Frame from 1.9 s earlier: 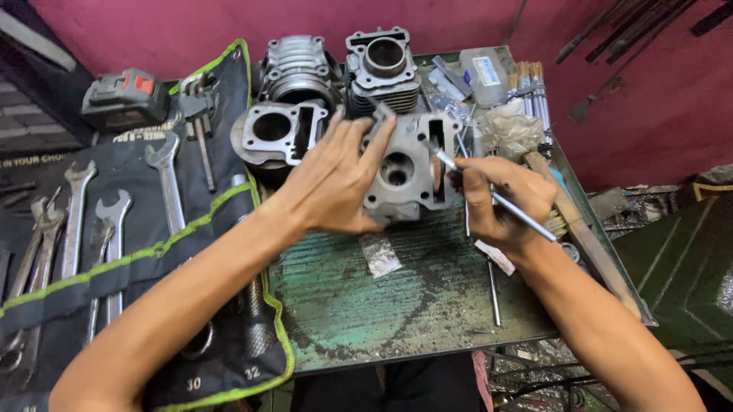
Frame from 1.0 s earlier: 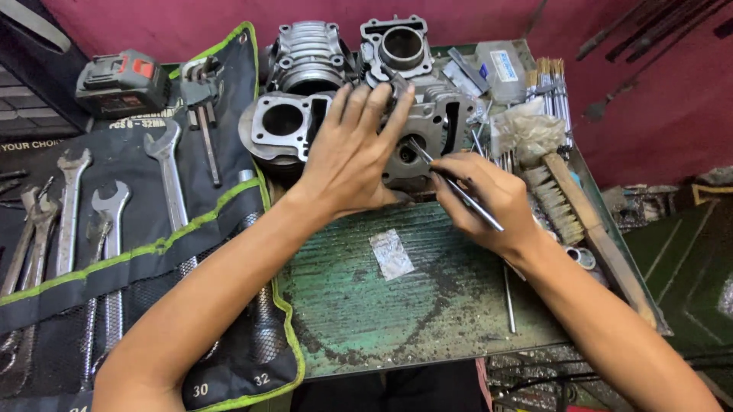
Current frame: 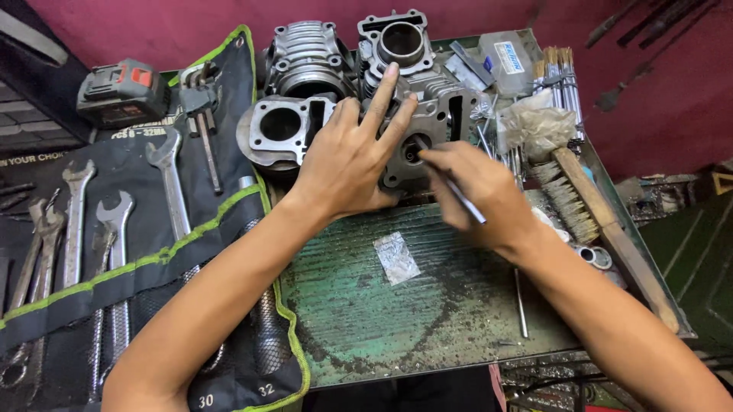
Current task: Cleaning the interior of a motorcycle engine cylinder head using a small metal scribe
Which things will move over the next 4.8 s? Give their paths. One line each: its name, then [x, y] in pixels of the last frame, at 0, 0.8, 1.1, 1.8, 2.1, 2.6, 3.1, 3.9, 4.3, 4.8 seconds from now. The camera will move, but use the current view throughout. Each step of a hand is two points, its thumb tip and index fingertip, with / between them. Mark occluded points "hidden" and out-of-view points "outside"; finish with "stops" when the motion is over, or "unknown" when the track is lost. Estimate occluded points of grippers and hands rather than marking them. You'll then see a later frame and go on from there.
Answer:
grey finned cylinder head: [419, 137] [421, 134] [421, 135] [412, 121] stops
thin silver metal scribe: [450, 185] [455, 182] [446, 190] [453, 165] [436, 169] [436, 171] [443, 160] [442, 169] [444, 164] [439, 168]
left hand: [396, 195]/[414, 97] [390, 213]/[417, 96] [390, 207]/[419, 95] [384, 192]/[402, 72] [383, 190]/[405, 75] [384, 188]/[402, 72] [386, 191]/[404, 75] [392, 188]/[408, 81] [387, 189]/[406, 78] [383, 192]/[408, 82]
right hand: [431, 174]/[422, 157] [434, 176]/[423, 162] [434, 184]/[420, 167] [435, 158]/[428, 140] [424, 161]/[417, 138] [428, 169]/[419, 145] [431, 160]/[422, 140] [426, 164]/[420, 150] [436, 160]/[422, 142] [432, 166]/[415, 149]

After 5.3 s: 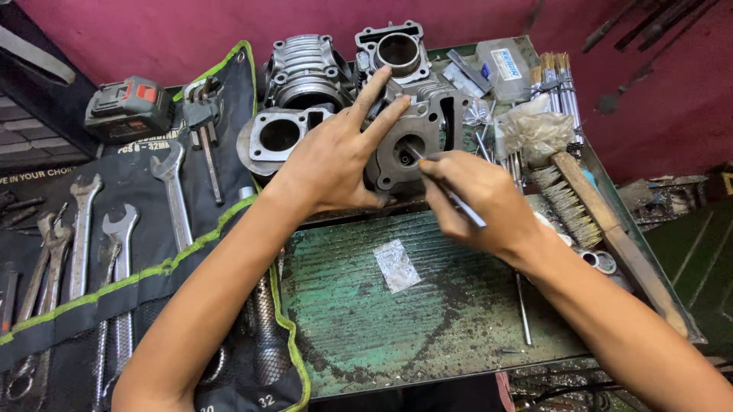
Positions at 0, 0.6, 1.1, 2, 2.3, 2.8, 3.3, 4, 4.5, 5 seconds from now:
thin silver metal scribe: [446, 187] [450, 193] [461, 198] [470, 197] [486, 197] [486, 193] [459, 193] [460, 196] [461, 182] [470, 165]
left hand: [382, 200]/[407, 98] [382, 201]/[407, 102] [392, 207]/[409, 101] [393, 210]/[412, 103] [391, 212]/[411, 102] stops
right hand: [430, 183]/[422, 171] [431, 190]/[429, 183] [438, 194]/[437, 195] [450, 188]/[447, 189] [460, 188]/[475, 205] [465, 181]/[493, 204] [436, 189]/[431, 184] [435, 188]/[433, 186] [436, 178]/[427, 168] [439, 156]/[439, 169]

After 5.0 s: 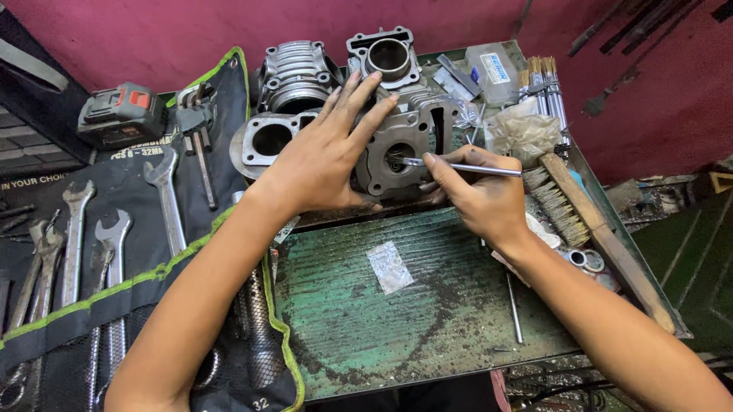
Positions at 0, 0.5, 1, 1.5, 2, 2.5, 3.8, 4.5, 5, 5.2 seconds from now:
thin silver metal scribe: [458, 167] [455, 170] [445, 187] [454, 164] [443, 185] [451, 164] [446, 184] [450, 173] stops
right hand: [428, 159]/[429, 172] [424, 168]/[418, 158] [424, 190]/[407, 176] [424, 153]/[430, 186] [424, 188]/[406, 174] [416, 154]/[428, 186] [416, 176]/[405, 167] [421, 169]/[408, 160] stops

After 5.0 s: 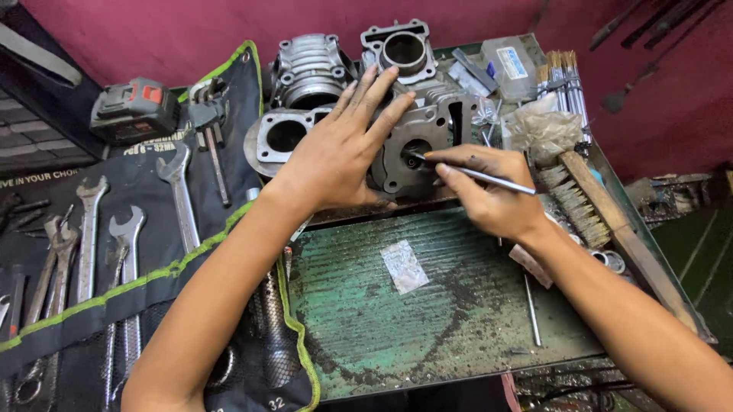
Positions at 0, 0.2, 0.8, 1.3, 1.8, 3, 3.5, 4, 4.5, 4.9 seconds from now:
thin silver metal scribe: [471, 173] [474, 171] [469, 184] [466, 197] [465, 204] [445, 193] [498, 157] [529, 142] [538, 133] [547, 132]
left hand: [391, 213]/[411, 95] [393, 211]/[412, 95] [393, 210]/[411, 94] [395, 212]/[412, 92] [393, 216]/[398, 78] [371, 202]/[400, 82] [377, 204]/[401, 82] [377, 206]/[404, 87] stops
right hand: [441, 168]/[427, 158] [442, 166]/[429, 155] [437, 177]/[424, 166] [432, 191]/[422, 174] [434, 193]/[421, 177] [419, 188]/[407, 171] [471, 141]/[463, 127] [494, 126]/[486, 109] [502, 118]/[491, 104] [507, 113]/[495, 99]

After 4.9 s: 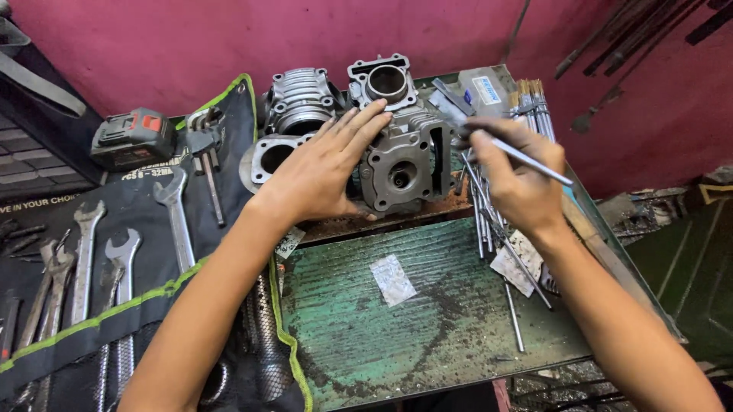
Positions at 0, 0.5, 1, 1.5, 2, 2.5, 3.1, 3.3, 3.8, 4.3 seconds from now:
thin silver metal scribe: [513, 152] [513, 153] [514, 156] [511, 150] [487, 178] [489, 187] [485, 188] [476, 193] [490, 183] [475, 194]
right hand: [478, 136]/[467, 124] [479, 137]/[471, 119] [483, 138]/[474, 125] [486, 134]/[476, 122] [463, 175]/[453, 172] [459, 189]/[448, 189] [461, 185]/[454, 197] [452, 187]/[465, 204] [466, 171]/[451, 174] [454, 184]/[466, 207]

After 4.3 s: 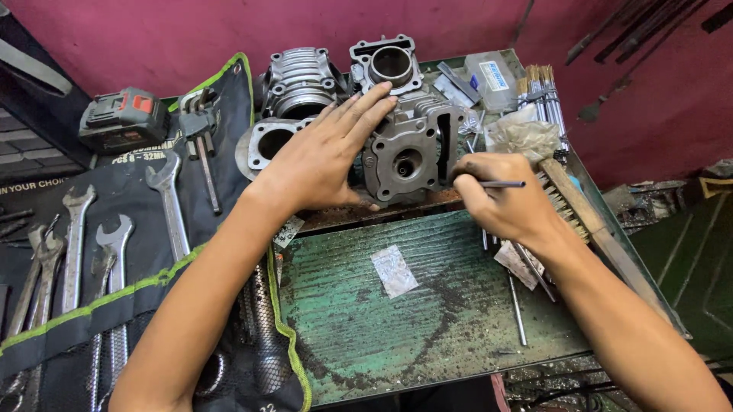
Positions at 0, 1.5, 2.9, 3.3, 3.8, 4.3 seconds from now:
grey finned cylinder head: [410, 150] [424, 167] [415, 163] stops
thin silver metal scribe: [483, 184] [502, 214] [510, 210] [510, 199] [480, 213] [491, 220]
left hand: [367, 212]/[393, 100] [379, 187]/[413, 155] [375, 226]/[405, 143] stops
right hand: [462, 174]/[474, 198] [476, 215]/[463, 207] [498, 203]/[484, 195] [493, 193]/[483, 182] [462, 213]/[459, 194] [473, 213]/[463, 208]

